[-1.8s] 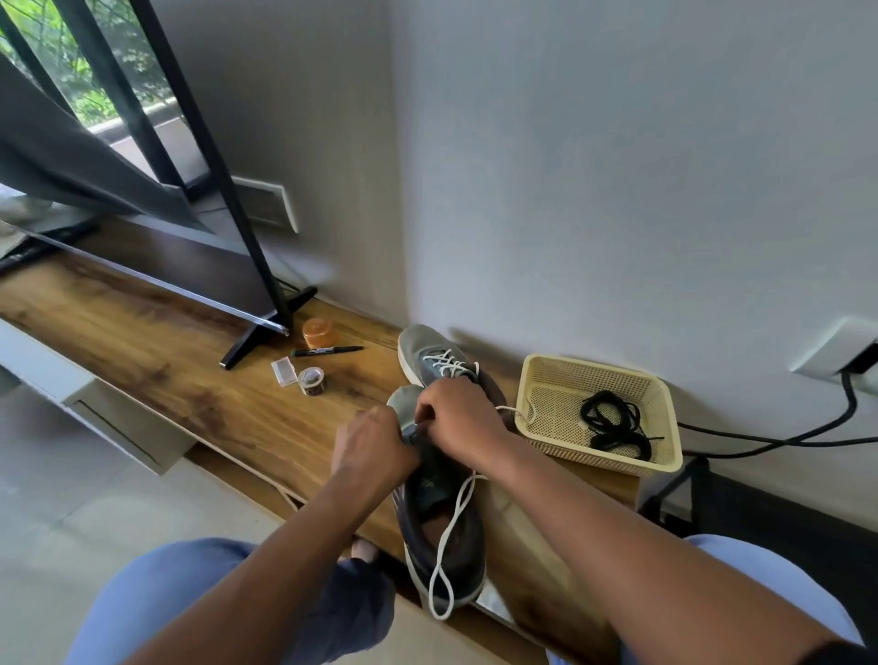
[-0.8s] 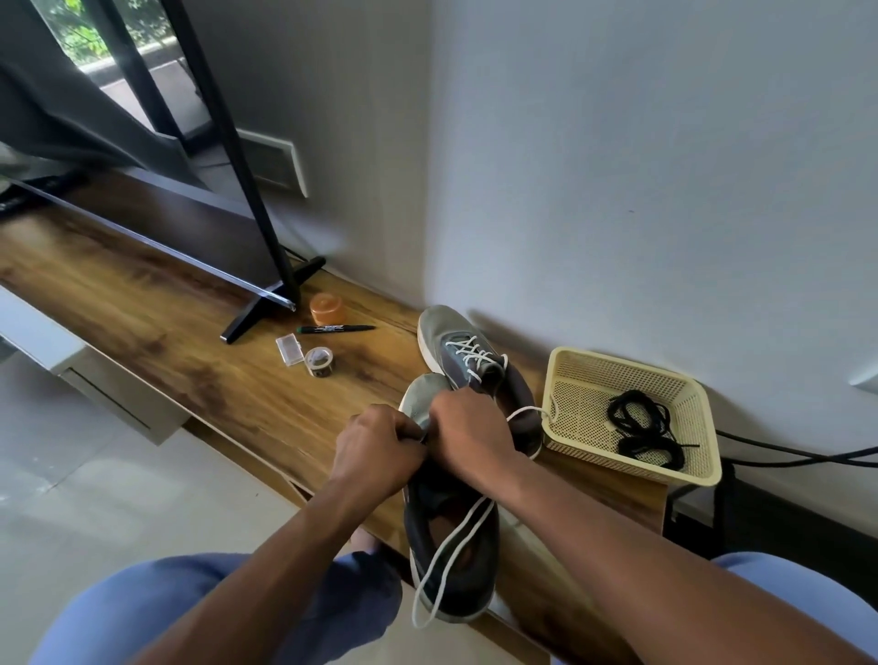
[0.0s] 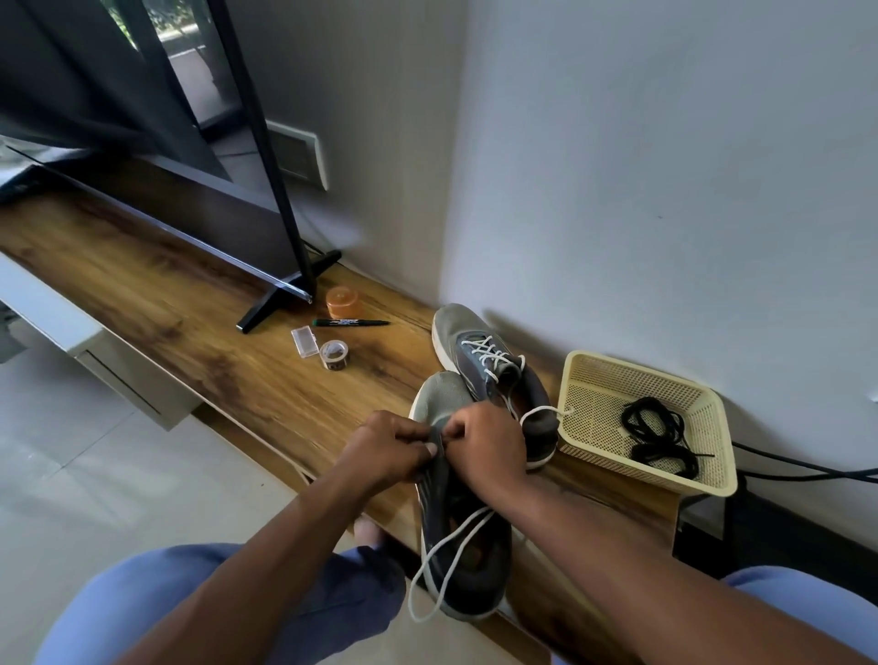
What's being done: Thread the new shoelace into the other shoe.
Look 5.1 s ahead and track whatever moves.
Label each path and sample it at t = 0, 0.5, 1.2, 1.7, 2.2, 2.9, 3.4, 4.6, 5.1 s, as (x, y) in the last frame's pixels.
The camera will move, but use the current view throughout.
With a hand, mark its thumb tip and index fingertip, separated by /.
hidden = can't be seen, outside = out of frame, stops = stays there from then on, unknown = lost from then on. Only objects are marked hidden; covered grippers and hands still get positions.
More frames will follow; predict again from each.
grey sneaker: (460, 500) (457, 497) (457, 498) (450, 497) (440, 490) (434, 493) (442, 490) stops
white shoelace: (444, 548) (438, 539) (442, 542) (432, 537) (417, 522) (414, 524) (421, 522) stops
left hand: (428, 448)/(444, 436) (435, 444)/(441, 432) (437, 444)/(431, 436) (428, 439)/(438, 417) (426, 452)/(434, 437) (420, 424)/(430, 418) (423, 422)/(435, 415) stops
right hand: (444, 443)/(440, 441) (440, 447)/(468, 444) (449, 443)/(438, 436) (438, 447)/(438, 444) (439, 431)/(449, 445) (443, 427)/(447, 437) (438, 424)/(440, 432) (441, 426)/(446, 439) (441, 429)/(433, 427)

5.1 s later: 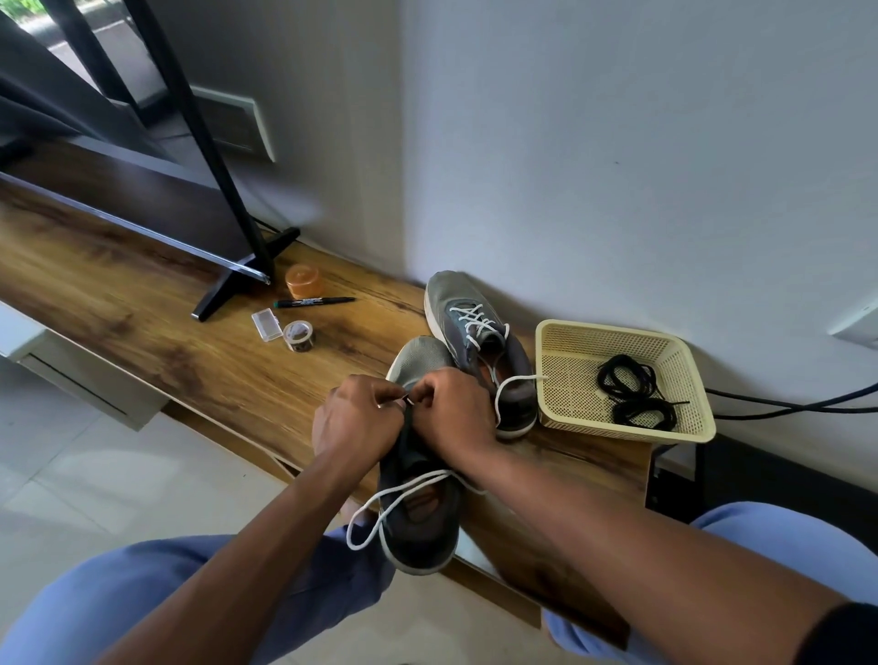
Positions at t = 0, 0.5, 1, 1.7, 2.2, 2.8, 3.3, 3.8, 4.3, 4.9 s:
white shoelace: (398, 494) (394, 494) (394, 493) (394, 493) (388, 489) (385, 460) (377, 457) (381, 368) (404, 392) (381, 351)
left hand: (393, 398)/(405, 385) (393, 399)/(408, 384) (395, 396)/(407, 381) (398, 396)/(412, 388) (386, 385)/(395, 390) (325, 255)/(332, 259) (401, 384)/(379, 392) (346, 305)/(350, 321) (399, 397)/(394, 385) (340, 289)/(350, 311)
right hand: (413, 404)/(406, 402) (411, 399)/(416, 404) (406, 393)/(424, 396) (412, 393)/(424, 400) (402, 383)/(400, 385) (404, 395)/(416, 385) (397, 399)/(411, 387) (402, 403)/(414, 375) (406, 439)/(433, 426) (422, 377)/(451, 389)

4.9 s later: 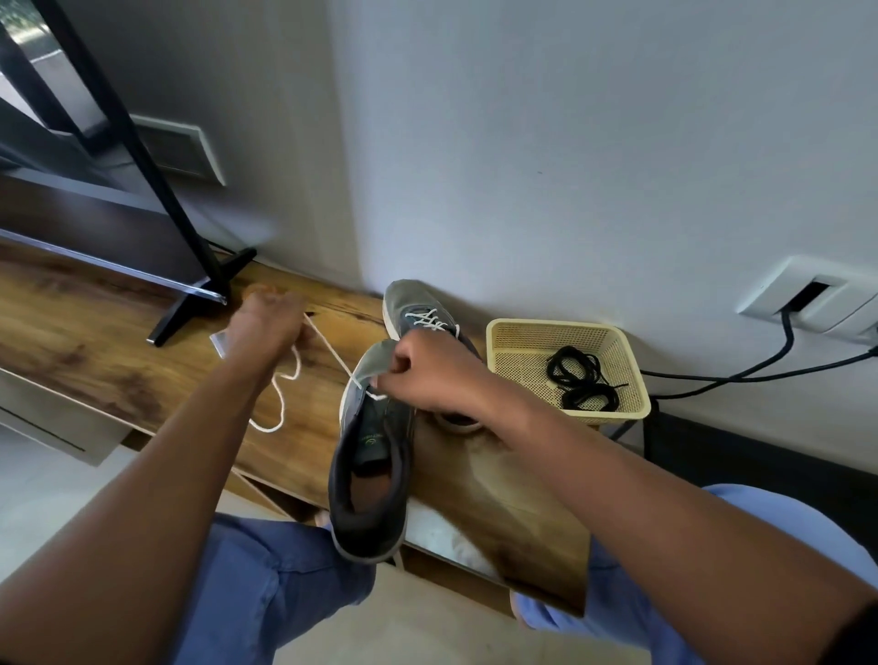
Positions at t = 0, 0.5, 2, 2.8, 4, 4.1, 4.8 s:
white shoelace: (336, 357) (360, 374) (358, 387) (265, 389) (269, 397) stops
left hand: (293, 301)/(306, 321) (392, 310)/(393, 335) (378, 357)/(375, 358) (371, 382)/(367, 379) (369, 389)/(372, 391) (372, 388)/(375, 388) (382, 389)/(380, 385)
right hand: (376, 378)/(404, 387) (389, 325)/(377, 317) (371, 411)/(394, 404) (385, 412)/(401, 413) (391, 400)/(391, 394) (394, 401)/(393, 396) (405, 394)/(399, 396)

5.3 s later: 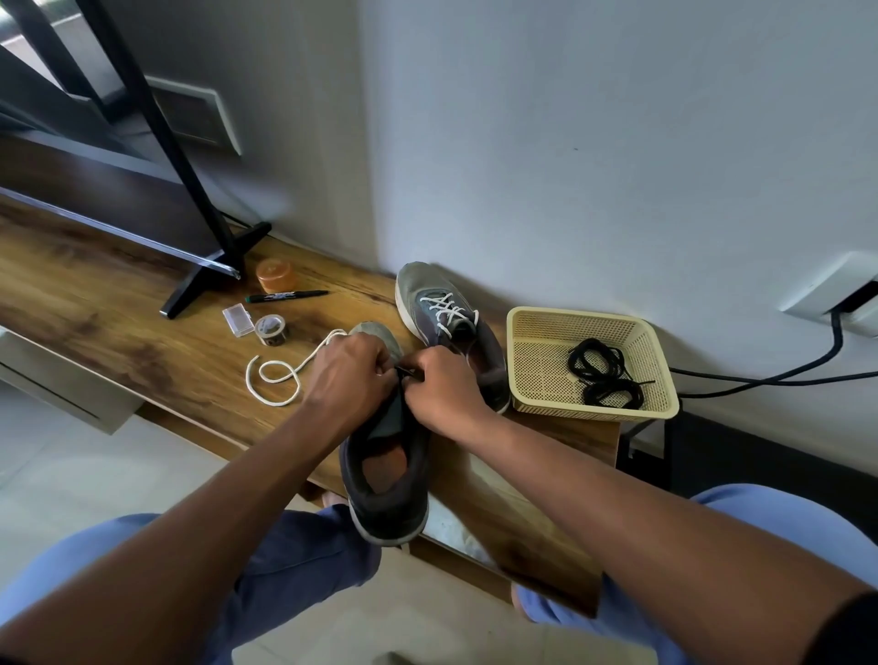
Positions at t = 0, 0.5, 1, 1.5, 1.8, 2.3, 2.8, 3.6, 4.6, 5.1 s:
grey sneaker: (384, 436) (379, 440) (374, 440) (365, 443) (362, 444) (368, 439) (372, 434) stops
white shoelace: (281, 376) (285, 377) (287, 377) (282, 378) (278, 378) (384, 374) (393, 343) (356, 374) (355, 373) (369, 372)
left hand: (392, 367)/(386, 371) (383, 366)/(381, 367) (377, 378)/(392, 360) (386, 379)/(403, 364) (387, 385)/(393, 364) (401, 383)/(398, 362) (394, 374)/(387, 356) (242, 330)/(233, 343) (247, 372)/(220, 371) (326, 290)/(319, 284)
right hand: (407, 380)/(398, 378) (394, 384)/(406, 381) (405, 372)/(410, 371) (403, 369)/(406, 361) (392, 358)/(402, 347) (389, 291)/(392, 303) (397, 314)/(405, 329) (441, 289)/(424, 304) (372, 306)/(372, 307) (399, 294)/(396, 299)

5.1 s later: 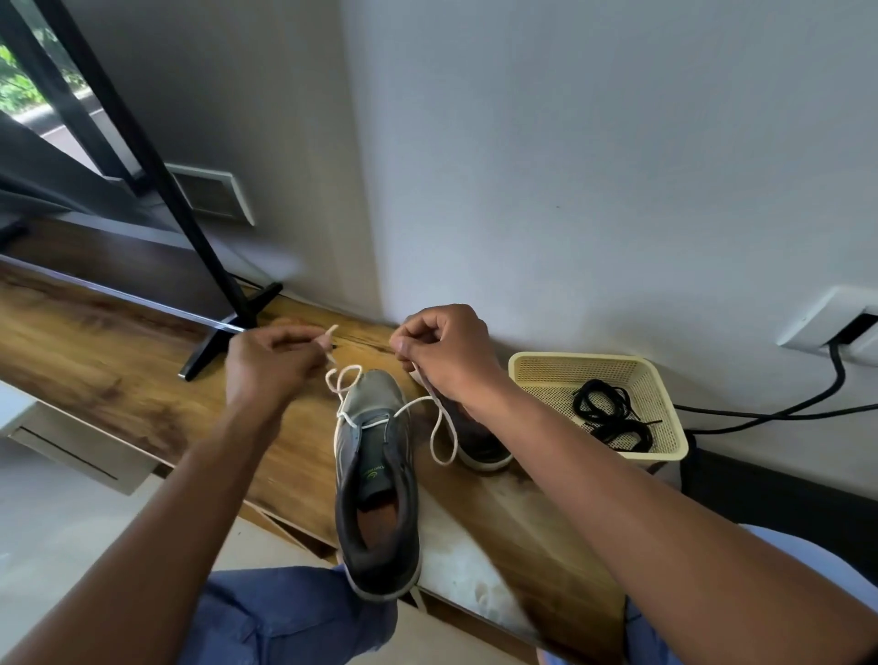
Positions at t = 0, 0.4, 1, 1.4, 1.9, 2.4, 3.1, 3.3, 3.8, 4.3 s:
grey sneaker: (376, 483) (376, 483) (376, 483) (368, 484) (370, 492) (384, 472) (399, 458) (404, 463) (404, 463) (398, 469)
white shoelace: (373, 420) (412, 394) (390, 405) (345, 318) (342, 302) (341, 266) (363, 252) (440, 289) (385, 384) (382, 399)
left hand: (331, 342)/(324, 337) (389, 324)/(387, 316) (400, 384)/(387, 331) (405, 432)/(369, 364) (412, 434)/(391, 391) (411, 421)/(375, 370) (419, 394)/(395, 366) (420, 373)/(416, 378) (306, 368)/(311, 389) (382, 427)/(364, 428)
right hand: (399, 343)/(396, 348) (400, 312)/(399, 307) (396, 309)/(391, 315) (339, 221)/(329, 229) (328, 113)/(313, 122) outside/(344, 10) outside (456, 151)/(444, 155) (446, 315)/(437, 320) (408, 401)/(395, 403)

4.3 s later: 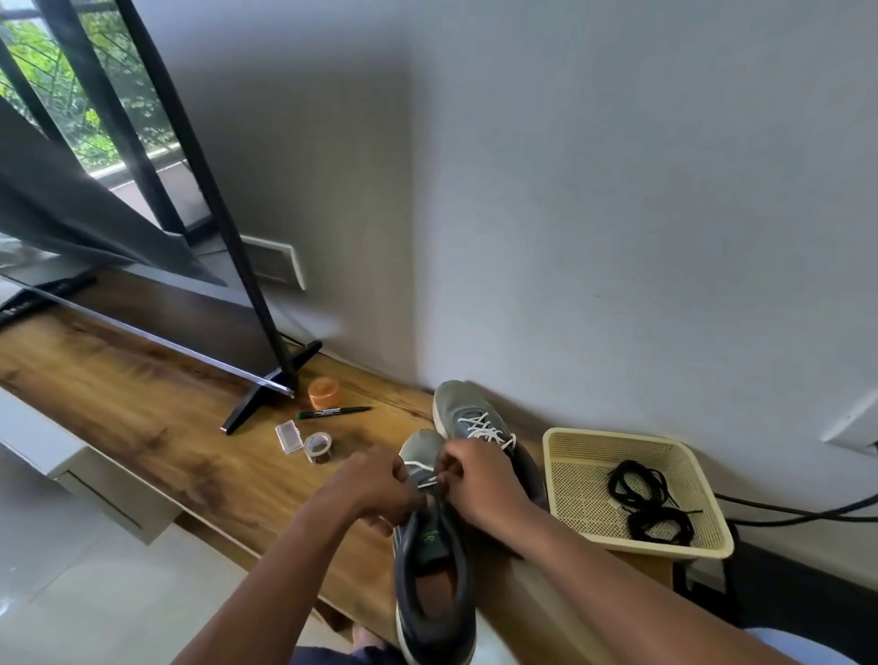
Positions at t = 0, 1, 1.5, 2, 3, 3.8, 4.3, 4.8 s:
white shoelace: (424, 473) (402, 468) (406, 472) (404, 480) (397, 488) (357, 485) (363, 484) (382, 483)
left hand: (423, 503)/(405, 502) (398, 502)/(403, 496) (391, 502)/(408, 501) (378, 480)/(389, 480) (396, 501)/(395, 489) (348, 429)/(345, 445) (356, 451)/(364, 452) (413, 442)/(419, 437)
right hand: (449, 477)/(437, 478) (424, 482)/(426, 492) (416, 487)/(419, 495) (393, 488)/(396, 473) (402, 501)/(397, 478) (413, 517)/(417, 463) (475, 463)/(461, 449) (424, 445)/(446, 439)

